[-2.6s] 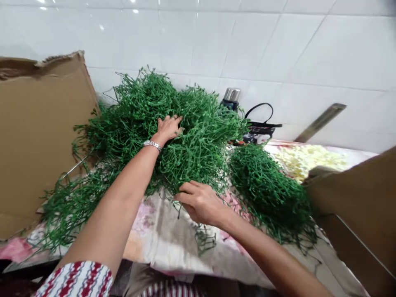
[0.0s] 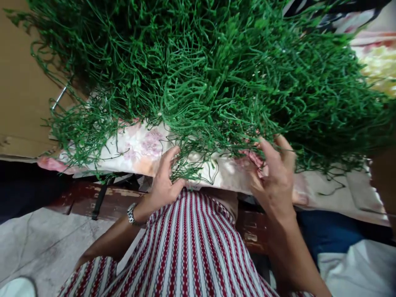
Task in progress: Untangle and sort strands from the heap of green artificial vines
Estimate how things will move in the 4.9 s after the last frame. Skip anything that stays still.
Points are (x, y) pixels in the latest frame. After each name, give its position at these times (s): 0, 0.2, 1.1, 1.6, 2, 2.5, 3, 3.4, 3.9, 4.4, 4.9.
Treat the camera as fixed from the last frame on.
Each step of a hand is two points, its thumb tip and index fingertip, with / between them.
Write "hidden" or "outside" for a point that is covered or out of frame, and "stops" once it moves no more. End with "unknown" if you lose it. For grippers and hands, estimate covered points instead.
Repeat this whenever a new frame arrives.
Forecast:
large heap of green artificial vines: (158, 54) (158, 54) (158, 54) (160, 25) (174, 28) (158, 29) stops
small tangle of green vine strands: (189, 169) (198, 166) (210, 176) (246, 162) (269, 155) (261, 150) (238, 155) (273, 148) (298, 145) (288, 171) (279, 169)
left hand: (181, 177)/(177, 148) (194, 182)/(184, 149) (232, 148)/(263, 131) (184, 78)/(187, 69) (158, 111)/(153, 108) (173, 137)/(182, 120) (207, 180)/(231, 173) (188, 143)/(192, 137) (193, 149)/(200, 142) (239, 160)/(264, 141) (226, 147)/(232, 145)
right hand: (247, 163)/(259, 141) (238, 179)/(244, 160) (220, 165)/(214, 165) (260, 164)/(252, 155) (289, 164)/(280, 155) (277, 159)/(280, 145) (242, 154)/(246, 153) (285, 146)/(280, 150) (363, 138)/(347, 142) (252, 151)/(248, 156) (259, 162)/(260, 145)

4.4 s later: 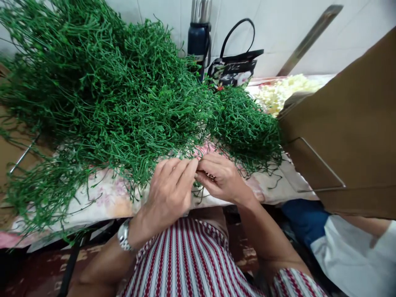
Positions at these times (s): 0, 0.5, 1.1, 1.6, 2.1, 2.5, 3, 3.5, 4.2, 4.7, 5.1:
small tangle of green vine strands: (198, 181) (192, 180) (189, 179) (190, 185) (191, 188) (189, 189) (190, 187) (182, 199) (189, 186) (187, 193) (183, 198)
left hand: (187, 178)/(197, 161) (179, 170)/(184, 167) (182, 167)/(185, 170) (188, 175)/(190, 179) (183, 184)/(186, 194) (186, 179)/(190, 182) (175, 190)/(179, 199) (185, 190)/(185, 201) (186, 173)/(190, 163) (188, 190)/(190, 195) (195, 193)/(181, 201)
right hand: (194, 169)/(195, 173) (203, 175)/(200, 163) (200, 173)/(196, 161) (194, 177)/(192, 175) (194, 183)/(201, 191) (188, 183)/(184, 172) (194, 189)/(201, 195) (195, 200)/(200, 205) (188, 177)/(186, 170) (190, 192)/(198, 194) (195, 210)/(203, 211)

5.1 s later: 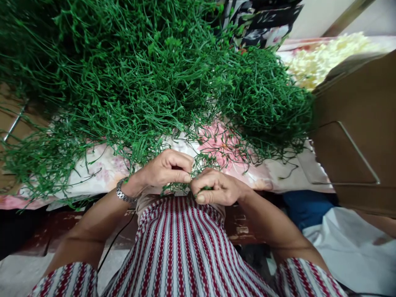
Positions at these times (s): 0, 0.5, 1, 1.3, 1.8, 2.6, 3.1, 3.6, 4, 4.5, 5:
small tangle of green vine strands: (186, 181) (188, 176) (189, 178) (189, 183) (186, 176) (192, 189) (190, 176) (199, 170) (198, 174) (199, 172) (201, 171)
left hand: (200, 178)/(183, 184) (190, 160)/(190, 162) (191, 164)/(190, 168) (194, 180)/(187, 185) (196, 157)/(192, 158) (194, 155)/(190, 155) (199, 134)/(193, 139) (209, 135)/(205, 137) (220, 139)/(222, 141) (192, 156)/(198, 154) (190, 159)/(199, 159)
right hand: (198, 196)/(207, 197) (191, 164)/(191, 160) (195, 167)/(198, 168) (200, 183)/(204, 186) (205, 150)/(202, 153) (192, 169)/(191, 174) (198, 170)/(203, 177) (241, 138)/(243, 145) (198, 158)/(197, 154) (201, 158)/(199, 154) (201, 161)/(199, 161)

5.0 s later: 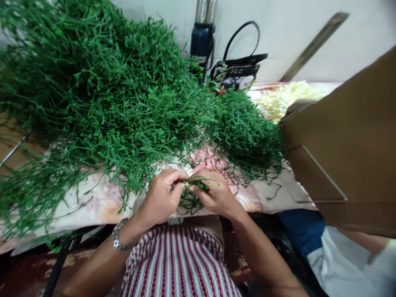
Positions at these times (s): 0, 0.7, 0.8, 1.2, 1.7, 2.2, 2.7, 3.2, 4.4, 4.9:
small tangle of green vine strands: (191, 196) (190, 200) (190, 200) (198, 212) (194, 208) (187, 204) (186, 206) (190, 207) (181, 209) (192, 221)
left hand: (181, 184)/(188, 184) (185, 185)/(186, 194) (184, 185)/(185, 195) (180, 203)/(184, 210) unknown
right hand: (191, 186)/(188, 185) (200, 189)/(193, 188) (200, 189)/(194, 190) (202, 202)/(202, 202) (202, 194)/(205, 197) (199, 188)/(194, 188) (196, 199)/(201, 204) (195, 202)/(195, 204) (202, 182)/(202, 187) (198, 212)/(206, 220)

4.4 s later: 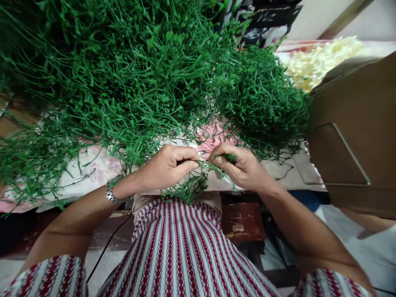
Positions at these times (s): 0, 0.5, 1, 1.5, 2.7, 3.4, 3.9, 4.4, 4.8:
small tangle of green vine strands: (189, 185) (201, 197) (185, 190) (179, 175) (177, 183) (178, 179) (180, 190) (176, 177) (175, 181)
left hand: (198, 163)/(199, 171) (188, 182)/(189, 196) (201, 162)/(205, 168) (210, 132)/(206, 137) (199, 158)/(197, 165) (207, 150)/(195, 159) (195, 172)/(192, 183) (207, 140)/(197, 147) (205, 138)/(198, 147)
right hand: (214, 158)/(214, 164) (207, 189)/(215, 197) (330, 66)/(327, 64) (214, 149)/(208, 139) (207, 161)/(206, 166) (219, 139)/(214, 145) (209, 179)/(210, 186) (205, 150)/(202, 146) (193, 157)/(193, 155)

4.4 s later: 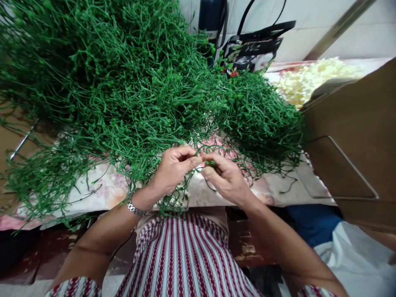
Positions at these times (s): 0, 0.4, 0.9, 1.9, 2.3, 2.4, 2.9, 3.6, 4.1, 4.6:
small tangle of green vine strands: (176, 194) (176, 197) (177, 199) (181, 196) (181, 194) (183, 194) (187, 186) (190, 198) (189, 193) (190, 191)
long green artificial stem: hidden hidden hidden hidden (224, 139) (232, 136) (279, 160) (253, 207) (249, 207) (237, 206)
left hand: (204, 158)/(195, 165) (202, 156)/(196, 164) (201, 159)/(195, 167) (205, 150)/(195, 158) (214, 150)/(211, 156) (211, 149)/(214, 146) (199, 175)/(199, 170) (199, 184)/(201, 187) (196, 188)/(198, 187) (195, 185)/(196, 186)
right hand: (203, 167)/(200, 163) (192, 173)/(192, 171) (198, 173)/(205, 176) (206, 188)/(203, 192) (191, 175)/(192, 175) (195, 169)/(199, 176) (209, 160)/(212, 172) (202, 191)/(199, 183) (199, 186)/(203, 186) (206, 187)/(205, 191)

